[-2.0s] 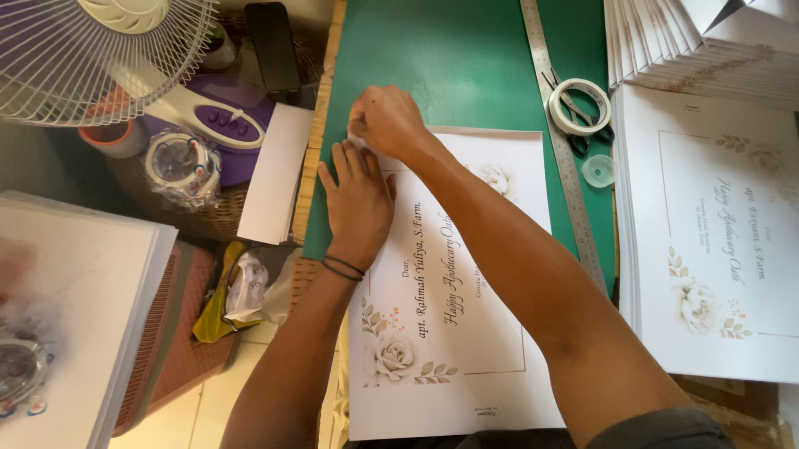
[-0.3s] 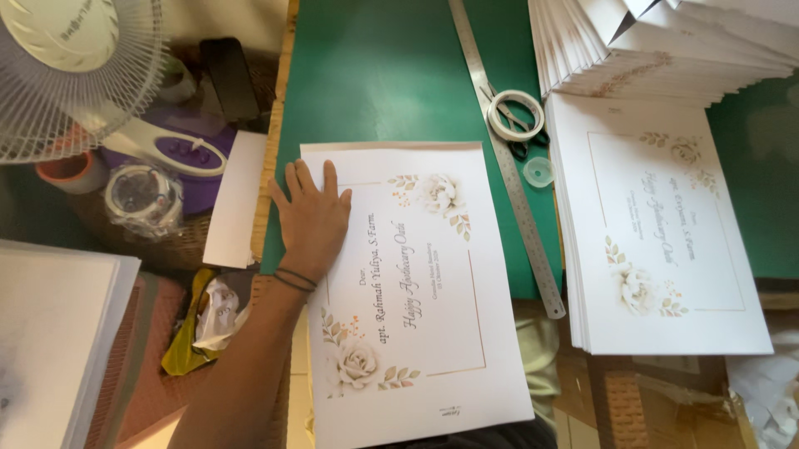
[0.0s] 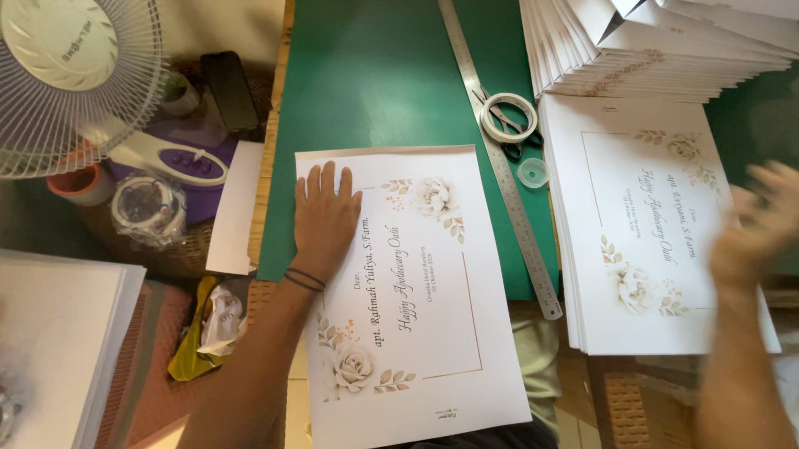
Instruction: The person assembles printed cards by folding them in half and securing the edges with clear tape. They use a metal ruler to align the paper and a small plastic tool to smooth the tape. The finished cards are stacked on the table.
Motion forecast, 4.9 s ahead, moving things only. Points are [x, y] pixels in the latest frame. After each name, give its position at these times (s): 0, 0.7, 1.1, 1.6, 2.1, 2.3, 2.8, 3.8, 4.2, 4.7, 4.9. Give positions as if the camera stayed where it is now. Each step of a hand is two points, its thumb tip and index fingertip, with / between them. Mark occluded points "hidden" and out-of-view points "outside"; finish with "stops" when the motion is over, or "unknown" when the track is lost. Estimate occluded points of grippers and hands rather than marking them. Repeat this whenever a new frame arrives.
white floral printed card: [409, 294] [413, 293] [413, 298] [416, 296] [413, 146] [401, 272] [421, 300] [427, 300] [424, 302] [426, 294] [425, 294]
left hand: [358, 194]/[343, 168] [341, 182]/[330, 157] [340, 190]/[312, 166] [308, 166]/[288, 145] [284, 170]/[330, 169] [325, 186]/[324, 174] [329, 182]/[318, 169] [333, 194]/[316, 168] [333, 205]/[310, 181] [349, 209]/[313, 181] [352, 213]/[314, 182]
right hand: [667, 170]/[694, 139] [421, 161]/[429, 160] [390, 223]/[395, 169] [403, 191]/[402, 141] [429, 222]/[411, 210] [444, 378]/[419, 361] [421, 133]/[428, 102] [451, 167]/[455, 163] [368, 207]/[350, 185] [316, 153]/[314, 146] [319, 158]/[320, 145]

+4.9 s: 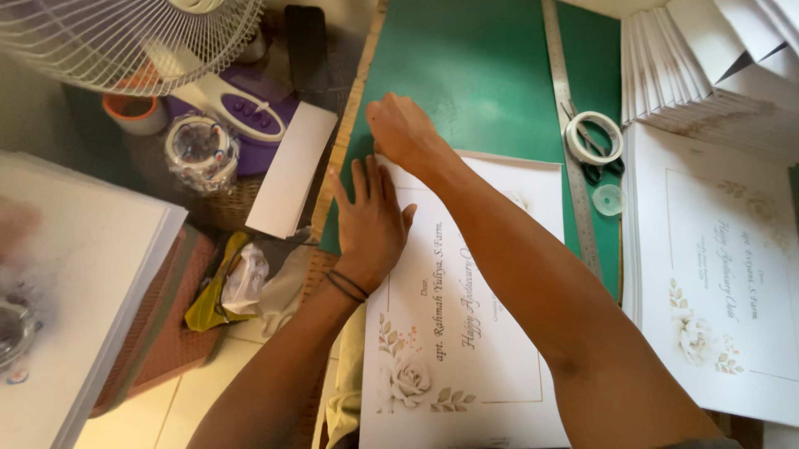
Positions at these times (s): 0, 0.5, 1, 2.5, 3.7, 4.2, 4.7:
right hand: [381, 142]/[387, 130] [369, 147]/[377, 148] [380, 147]/[388, 151] outside [501, 185]/[503, 190] unknown

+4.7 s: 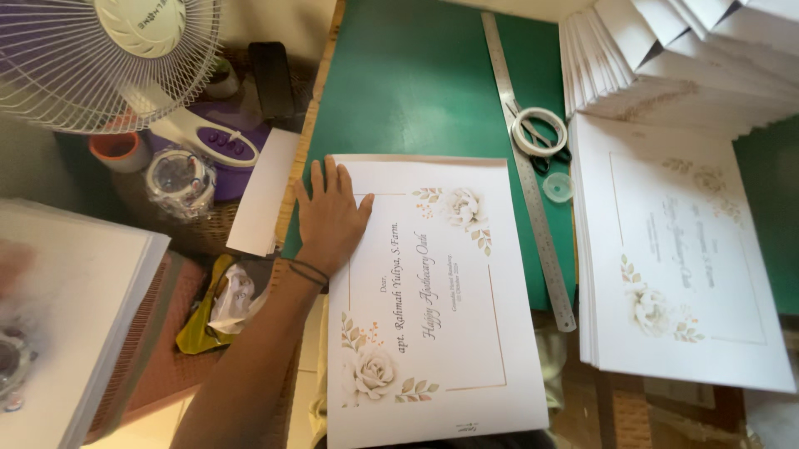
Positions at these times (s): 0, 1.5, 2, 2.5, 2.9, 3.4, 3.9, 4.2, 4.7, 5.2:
white floral printed card: [432, 296] [425, 296] [422, 283] [427, 260] [424, 256] [416, 184] [407, 200] [407, 200] [403, 196] [404, 192]
long steel ruler: [524, 165] [524, 165] [476, 185] [472, 175] [467, 165] [443, 158] [423, 185] [427, 183] stops
left hand: [371, 196]/[339, 165] [439, 420]/[457, 344] [440, 394]/[459, 353] [437, 352]/[445, 298] [460, 348]/[468, 312] [425, 319]/[427, 233] [421, 129]/[404, 92] [423, 130]/[408, 93] [421, 129]/[406, 95] [427, 123]/[408, 93]
right hand: [716, 266]/[745, 255] [530, 311]/[535, 259] [529, 317]/[517, 276] [509, 304]/[494, 264] [504, 293]/[490, 263] [476, 304]/[473, 252] [439, 303]/[453, 264] [445, 298]/[455, 263] [447, 290]/[466, 248] [450, 295]/[462, 251]

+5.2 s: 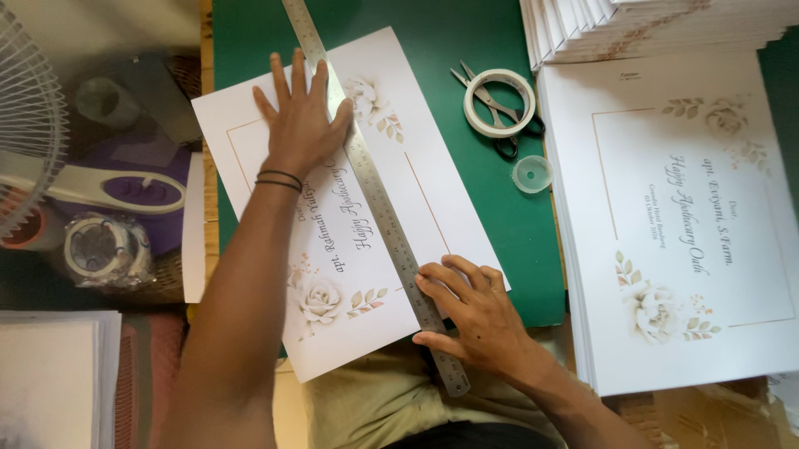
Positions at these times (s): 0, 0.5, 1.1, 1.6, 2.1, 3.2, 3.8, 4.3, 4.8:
white floral printed card: [350, 200] [351, 204] [349, 213] [345, 216] [336, 227] [319, 225] [325, 210] [325, 211] [325, 218]
long steel ruler: [372, 185] [377, 188] [381, 189] [386, 190] [385, 195] [367, 177] [377, 201] [381, 213] [392, 209]
small round clear plastic cap: [532, 173] [532, 173] [532, 173] [532, 173] [532, 173] [532, 173] [456, 272] [319, 24] [409, 108]
left hand: [354, 109]/[322, 68] [378, 212]/[337, 109] [376, 216]/[344, 124] [376, 214]/[343, 112] [378, 218]/[341, 130] [324, 175]/[286, 119] [400, 247]/[343, 149] [395, 243]/[337, 145] [403, 254]/[359, 142]
right hand: [416, 339]/[422, 282] [438, 331]/[451, 276] [539, 276]/[533, 254] [399, 72]/[358, 93] [438, 289]/[426, 232] [435, 346]/[437, 301] [481, 285]/[451, 270] [315, 38]/[315, 26] [491, 374]/[480, 364]

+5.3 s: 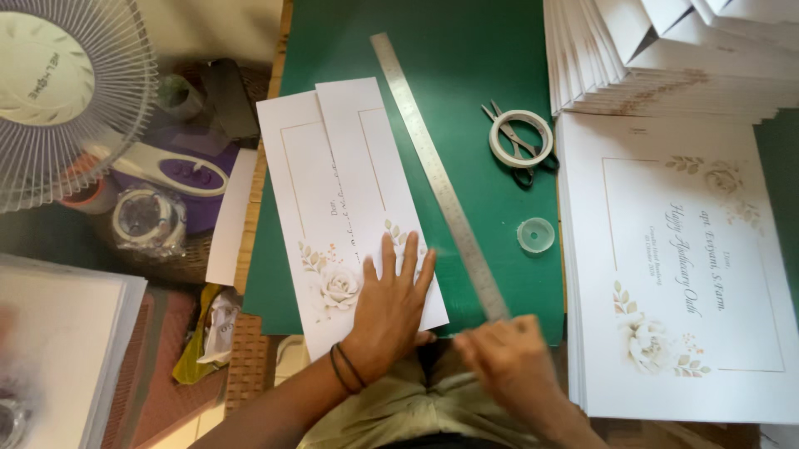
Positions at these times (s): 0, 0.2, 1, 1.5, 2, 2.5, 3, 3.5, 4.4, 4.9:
white floral printed card: [352, 215] [351, 221] [366, 257] [365, 252] [356, 228] [357, 226] [343, 219] [343, 215] [347, 215] [351, 219]
long steel ruler: [447, 200] [447, 182] [449, 177] [416, 213] [398, 216] [402, 219] [394, 213] [392, 210] [396, 214] [402, 216]
left hand: [425, 341]/[427, 253] [444, 333]/[449, 291] [346, 164]/[306, 122] [337, 131]/[317, 111] [375, 136]/[357, 100] [383, 140]/[359, 97] [378, 137]/[355, 95] [378, 135]/[356, 93] [403, 238]/[375, 140] [398, 234]/[379, 136]
right hand: [454, 352]/[459, 339] [504, 335]/[502, 300] [500, 351]/[503, 291] [467, 347]/[453, 290] [423, 350]/[433, 304] [428, 332]/[436, 299] [420, 336]/[439, 285] [418, 336]/[436, 286] [481, 319]/[471, 289] [373, 70]/[367, 81]

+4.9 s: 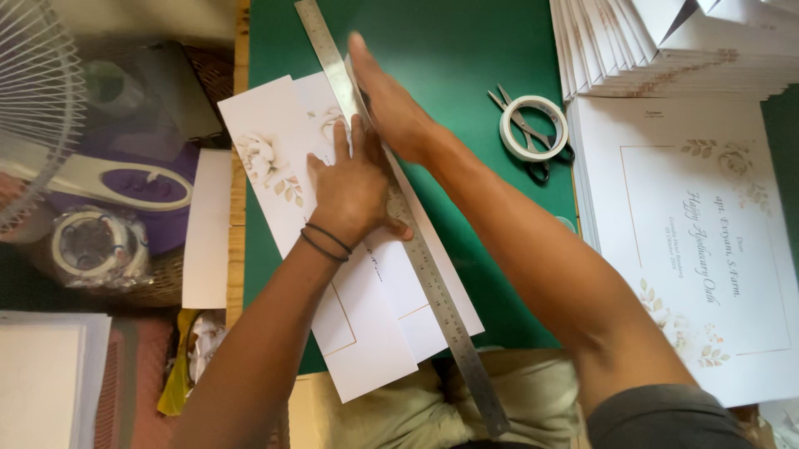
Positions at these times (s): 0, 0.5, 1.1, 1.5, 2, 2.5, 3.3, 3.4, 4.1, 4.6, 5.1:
long steel ruler: [399, 215] [392, 204] [436, 175] [402, 206] [399, 208] [400, 215] [387, 208] [386, 212] [386, 206] [407, 209] [446, 181]
small round clear plastic cap: [564, 226] [564, 226] [564, 226] [564, 226] [481, 303] [349, 40] [511, 340] [491, 314] [549, 274] stops
left hand: [405, 243]/[372, 130] [407, 245]/[363, 126] [421, 236]/[399, 150] [418, 235]/[386, 159] [419, 260]/[394, 172] [422, 250]/[375, 167] [415, 258]/[371, 164] [415, 257]/[371, 163] [413, 254]/[366, 161] [418, 241]/[392, 177] [374, 365]/[363, 298]
right hand: [365, 52]/[350, 62] [462, 389]/[463, 307] [535, 354]/[527, 302] [477, 401]/[461, 328] [504, 323]/[475, 304] [355, 58]/[343, 50] [510, 375]/[502, 345] [492, 347]/[487, 318] [431, 389]/[429, 350] [440, 390]/[433, 342] [489, 396]/[498, 347]

